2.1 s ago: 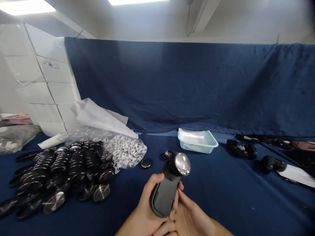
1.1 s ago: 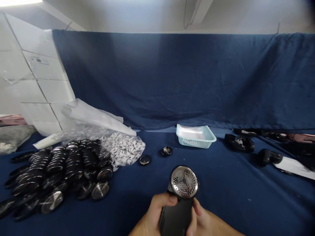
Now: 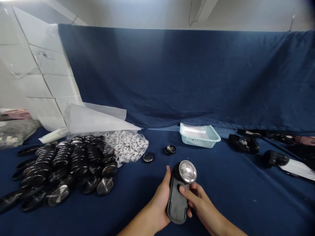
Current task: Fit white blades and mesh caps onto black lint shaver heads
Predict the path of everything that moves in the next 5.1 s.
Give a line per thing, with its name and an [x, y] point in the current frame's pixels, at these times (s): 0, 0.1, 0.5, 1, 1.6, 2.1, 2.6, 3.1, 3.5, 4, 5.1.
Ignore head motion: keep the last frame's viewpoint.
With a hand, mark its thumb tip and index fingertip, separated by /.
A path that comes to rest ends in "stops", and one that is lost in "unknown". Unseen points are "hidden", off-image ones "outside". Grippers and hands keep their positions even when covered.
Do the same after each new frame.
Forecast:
black lint shaver with metal mesh cap: [180, 191] [180, 192] [178, 191] [190, 172] [185, 170] [185, 168] [185, 167] [183, 168] [184, 169] [181, 164] [180, 168]
left hand: [170, 167]/[194, 184] [170, 167]/[194, 186] [168, 166]/[194, 188] [185, 179]/[193, 182] [184, 190]/[186, 183] [184, 188]/[185, 179] [184, 188]/[183, 185] [181, 184]/[179, 187] [181, 186]/[180, 186] [178, 180]/[180, 172] [176, 179]/[181, 175]
right hand: [180, 186]/[182, 190] [180, 185]/[183, 191] [181, 185]/[182, 191] [193, 170]/[194, 161] [190, 181]/[188, 158] [189, 188]/[189, 156] [191, 188]/[191, 154] [192, 188]/[183, 162] [194, 194]/[184, 163] [189, 184]/[182, 158] [188, 180]/[182, 160]

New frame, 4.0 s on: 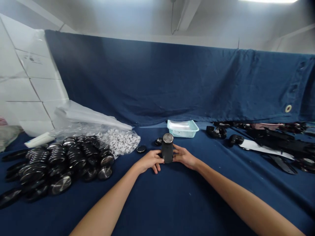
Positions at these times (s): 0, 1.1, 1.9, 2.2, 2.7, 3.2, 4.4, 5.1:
left hand: [166, 161]/[167, 157] [164, 160]/[168, 159] [163, 155]/[164, 152] [164, 155]/[163, 152] [165, 159]/[166, 152] [165, 162]/[166, 153] [174, 164]/[170, 157] [172, 164]/[174, 161]
right hand: [173, 162]/[168, 145] [173, 159]/[168, 146] [173, 155]/[169, 145] [173, 154]/[172, 143] [170, 159]/[169, 146] [170, 160]/[171, 145] [173, 157]/[169, 149] [175, 157]/[169, 156]

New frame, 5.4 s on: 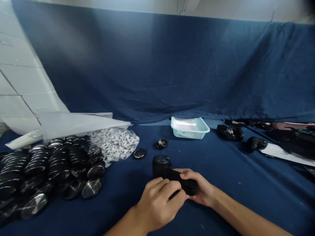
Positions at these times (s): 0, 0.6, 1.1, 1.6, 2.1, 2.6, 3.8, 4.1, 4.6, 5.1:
black lint shaver with metal mesh cap: [172, 177] [173, 169] [179, 157] [180, 155] [181, 155] [180, 155] [179, 159] [183, 168] [179, 180] [177, 177]
left hand: [184, 193]/[184, 195] [176, 182]/[185, 178] [173, 170]/[171, 159] [173, 171]/[172, 161] [172, 170]/[172, 161] [172, 172]/[174, 162] [175, 180]/[180, 179] [180, 185]/[181, 168] [172, 170]/[170, 156] [170, 165]/[169, 157]
right hand: [180, 175]/[171, 173] [179, 165]/[178, 171] [183, 162]/[180, 154] [186, 159]/[186, 152] [188, 159]/[188, 152] [186, 161]/[186, 151] [184, 163]/[181, 156] [184, 166]/[179, 166] [179, 175]/[173, 170] [179, 177]/[172, 169]

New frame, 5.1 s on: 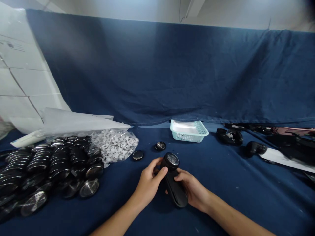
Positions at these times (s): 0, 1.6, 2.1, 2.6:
black lint shaver with metal mesh cap: [173, 180] [168, 179] [165, 175] [170, 175]
left hand: [167, 167]/[166, 160] [158, 160]/[164, 159] [164, 167]/[155, 152] [163, 173]/[161, 152]
right hand: [175, 179]/[169, 171] [174, 170]/[167, 175] [175, 173]/[170, 163] [178, 166]/[173, 165]

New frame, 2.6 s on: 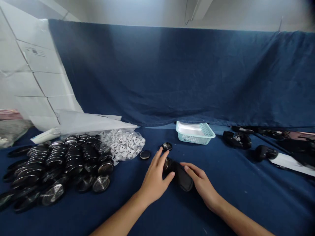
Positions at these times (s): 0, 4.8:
black lint shaver with metal mesh cap: [178, 174] [192, 206]
left hand: [171, 172]/[169, 152] [188, 155]/[188, 144]
right hand: [186, 166]/[180, 165] [165, 138]/[167, 135]

